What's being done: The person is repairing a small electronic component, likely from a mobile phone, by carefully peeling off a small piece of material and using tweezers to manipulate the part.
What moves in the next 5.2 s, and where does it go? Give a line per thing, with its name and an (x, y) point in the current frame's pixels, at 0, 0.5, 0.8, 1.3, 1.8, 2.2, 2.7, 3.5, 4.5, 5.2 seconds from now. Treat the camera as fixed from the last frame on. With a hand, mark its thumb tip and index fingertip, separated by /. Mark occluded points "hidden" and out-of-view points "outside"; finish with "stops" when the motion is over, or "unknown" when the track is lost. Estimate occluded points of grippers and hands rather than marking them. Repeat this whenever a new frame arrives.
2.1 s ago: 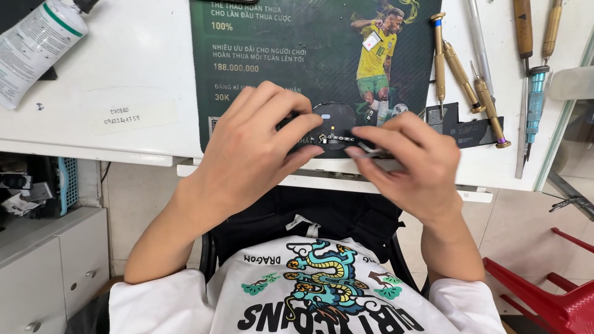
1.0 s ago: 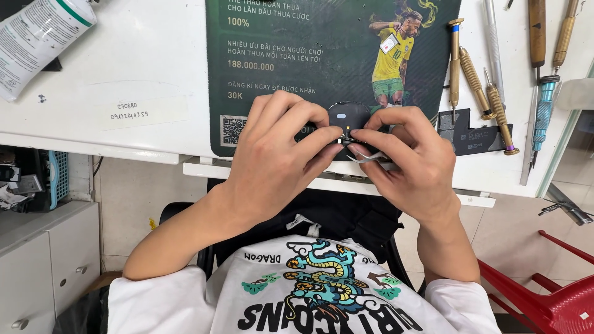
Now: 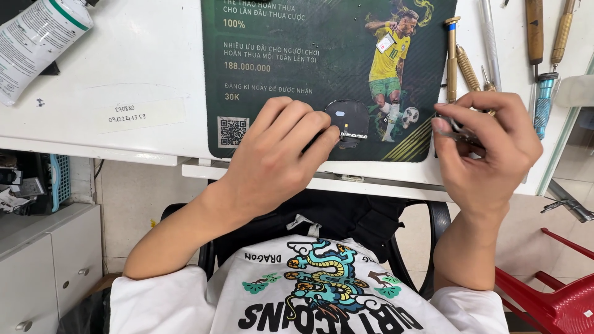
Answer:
black wireless charging coil with flex cable: (347, 123) (347, 123) (350, 125) (342, 121) (338, 118) (339, 117) (343, 120) (344, 121) (345, 117) (339, 114)
curved metal tweezers: (461, 134) (432, 115) (437, 116) (418, 89) stops
left hand: (331, 124)/(327, 133) (335, 122)/(318, 135) (333, 121)/(326, 126) (327, 129)/(316, 136) (322, 126)/(316, 137) (325, 122)/(313, 142) (331, 132)/(326, 135) (338, 161)/(335, 151) (337, 141)/(337, 139) (344, 145)/(347, 150)
right hand: (441, 110)/(440, 105) (427, 110)/(433, 101) (429, 105)/(439, 91) (347, 126)/(341, 124) (342, 126)/(340, 126) (342, 127)/(346, 126) (349, 134)/(347, 120) (352, 132)/(342, 129) (361, 136)/(354, 127) (359, 132)/(354, 133)

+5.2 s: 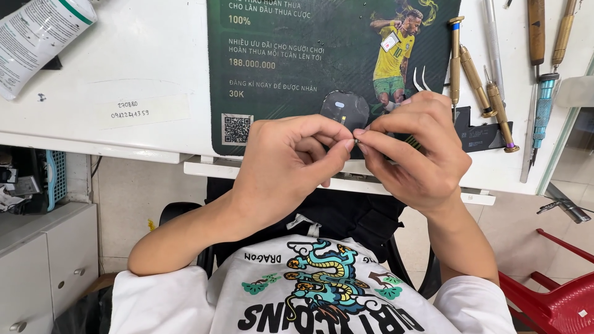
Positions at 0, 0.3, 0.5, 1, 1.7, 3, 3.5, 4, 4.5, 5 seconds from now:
left hand: (349, 143)/(352, 148) (350, 140)/(351, 142) (346, 141)/(347, 146) (350, 142)/(349, 146) (350, 144)/(352, 147) (361, 142)/(352, 153) (357, 140)/(352, 149) (356, 146)/(352, 149) (356, 147)/(354, 149) (349, 142)/(356, 141)
right hand: (364, 130)/(358, 131) (365, 127)/(358, 130) (362, 130)/(355, 132) (363, 134)/(361, 132) (366, 136)/(365, 139) (361, 140)/(365, 136) (363, 140)/(363, 134) (361, 138)/(364, 136) (362, 144)/(366, 138) (364, 136)/(366, 135)

